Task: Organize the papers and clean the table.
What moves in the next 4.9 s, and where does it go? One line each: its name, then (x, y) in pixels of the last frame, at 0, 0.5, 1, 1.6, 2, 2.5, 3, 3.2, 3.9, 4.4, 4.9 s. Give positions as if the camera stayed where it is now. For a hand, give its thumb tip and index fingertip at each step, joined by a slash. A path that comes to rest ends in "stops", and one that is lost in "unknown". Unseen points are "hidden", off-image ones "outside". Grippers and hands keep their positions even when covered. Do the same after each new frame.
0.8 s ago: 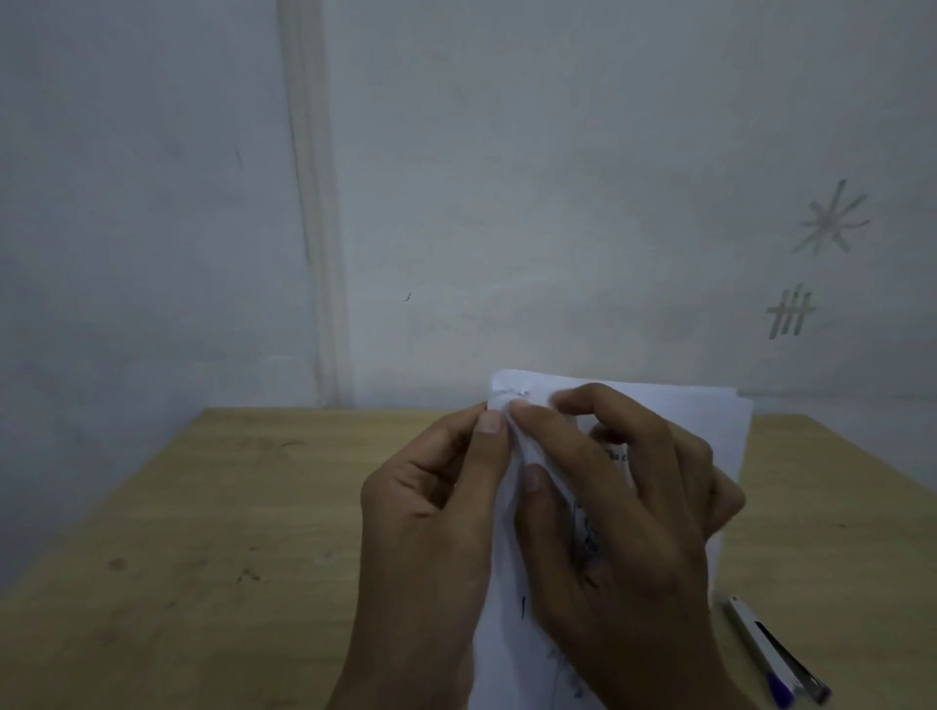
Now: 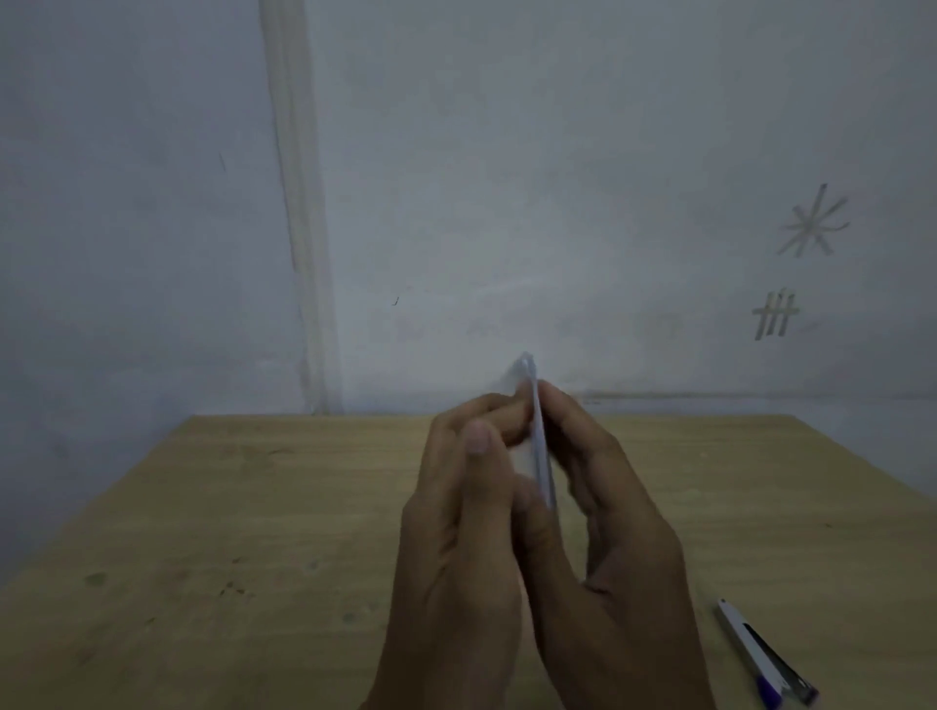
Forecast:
stapled stack of printed white papers: (543, 490) (474, 535) (490, 535) (538, 482) (534, 481) (530, 516) (518, 495) (511, 485) (525, 597) (524, 599) (517, 598)
left hand: (511, 412)/(561, 384) (548, 475)/(566, 447) (561, 469)/(584, 401) (602, 560)/(578, 416) (493, 446)/(493, 396) (439, 451)/(428, 411) (435, 474)/(423, 462) (429, 508)/(425, 491) (463, 595)/(432, 572) (526, 602)/(516, 576) outside
right hand: (506, 466)/(526, 379) (546, 469)/(543, 416) (598, 487)/(565, 434) (602, 406)/(589, 369) (537, 450)/(516, 412) (607, 480)/(603, 458) (584, 502)/(582, 482) (570, 526)/(566, 504) (596, 599)/(620, 570) (647, 640)/(651, 610) outside

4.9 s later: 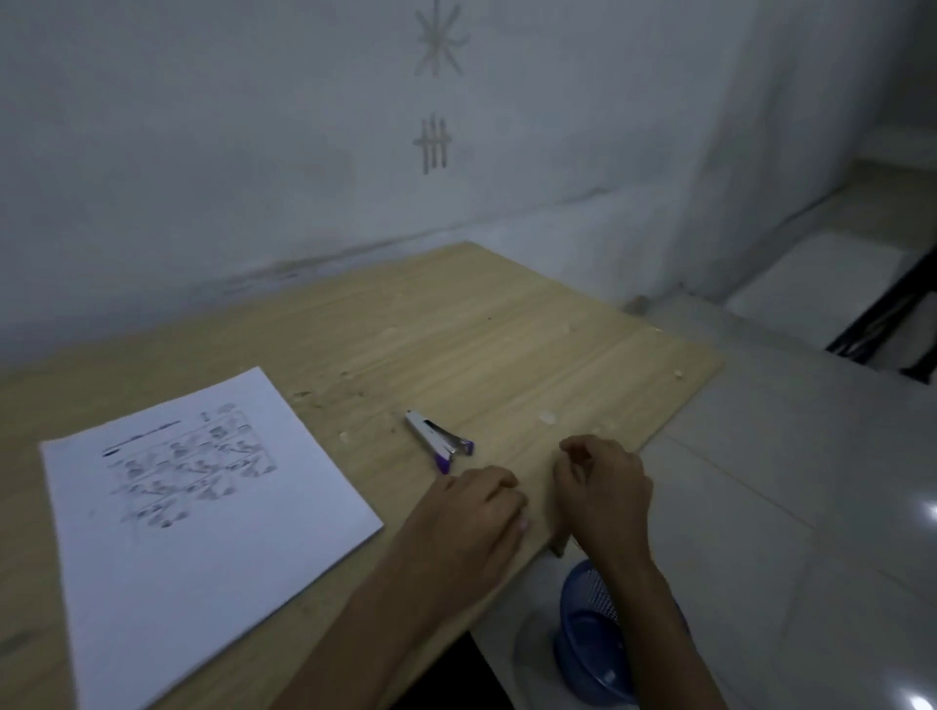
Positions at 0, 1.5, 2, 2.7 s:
left hand: (520, 517)/(519, 515) (538, 503)/(544, 491) (541, 503)/(548, 490) (539, 513)/(539, 508)
right hand: (562, 458)/(557, 450) (550, 418)/(539, 418) (528, 377)/(527, 374) (609, 308)/(610, 308)

